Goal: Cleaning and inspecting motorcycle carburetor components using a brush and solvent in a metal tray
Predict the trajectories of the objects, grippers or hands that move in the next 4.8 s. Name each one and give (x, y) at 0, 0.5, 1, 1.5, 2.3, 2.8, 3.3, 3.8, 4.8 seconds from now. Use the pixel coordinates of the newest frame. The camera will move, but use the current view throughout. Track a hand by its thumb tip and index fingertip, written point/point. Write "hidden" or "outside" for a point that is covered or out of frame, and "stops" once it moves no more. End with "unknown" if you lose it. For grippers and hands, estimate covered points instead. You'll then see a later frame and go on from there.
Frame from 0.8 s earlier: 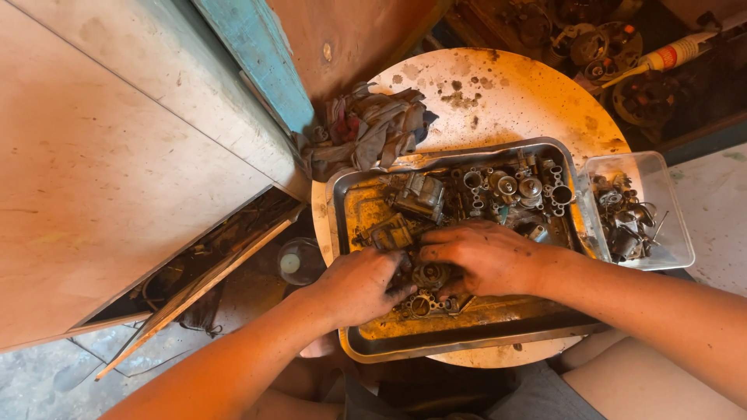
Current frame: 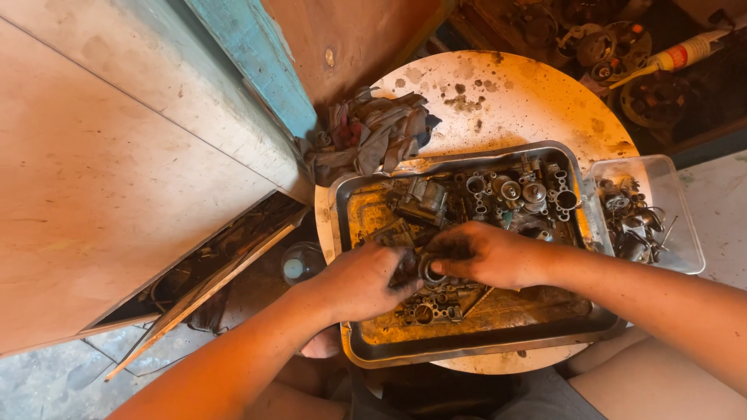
metal carburetor body: (427, 300) (431, 298) (430, 295) (428, 297) (429, 303) (468, 296) (503, 319) hidden hidden
round black rubber diaphragm with slide: (433, 272) (437, 274) (437, 274) (432, 275) (433, 278) (677, 153) (706, 167) (731, 180) (663, 172)
left hand: (413, 290)/(410, 273) (417, 294)/(404, 291) (420, 287)/(406, 285) (408, 297)/(405, 282) (408, 304)/(404, 285) (490, 267)/(491, 234) (566, 288)/(586, 255) (630, 293)/(657, 258) (634, 290)/(659, 260)
right hand: (433, 266)/(426, 269) (438, 266)/(429, 266) (434, 269)/(418, 264) (443, 294)/(419, 268) (442, 304)/(420, 271) (654, 193)/(667, 159) (696, 189)/(710, 165) (734, 207)/(702, 199) (676, 194)/(665, 191)

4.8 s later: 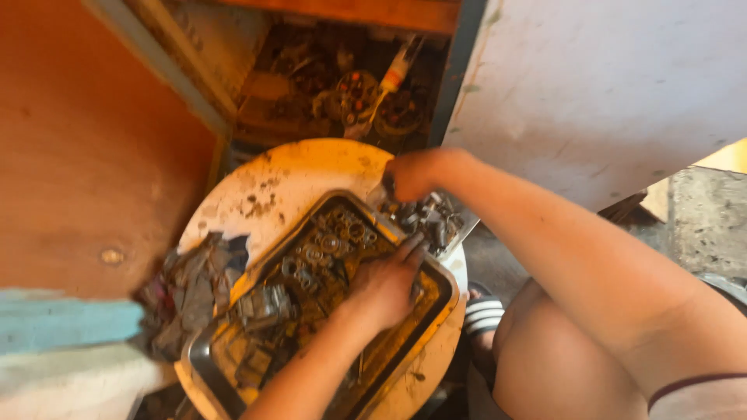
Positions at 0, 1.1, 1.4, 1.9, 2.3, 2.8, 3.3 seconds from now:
small round metal cover: hidden hidden (436, 189) (359, 188) (346, 175) stops
right hand: (404, 199)/(406, 194) (450, 222)/(446, 203) (434, 199)/(435, 195) (422, 196)/(411, 184) (465, 213)/(448, 210) (466, 214)/(449, 204) (463, 226)/(441, 208)

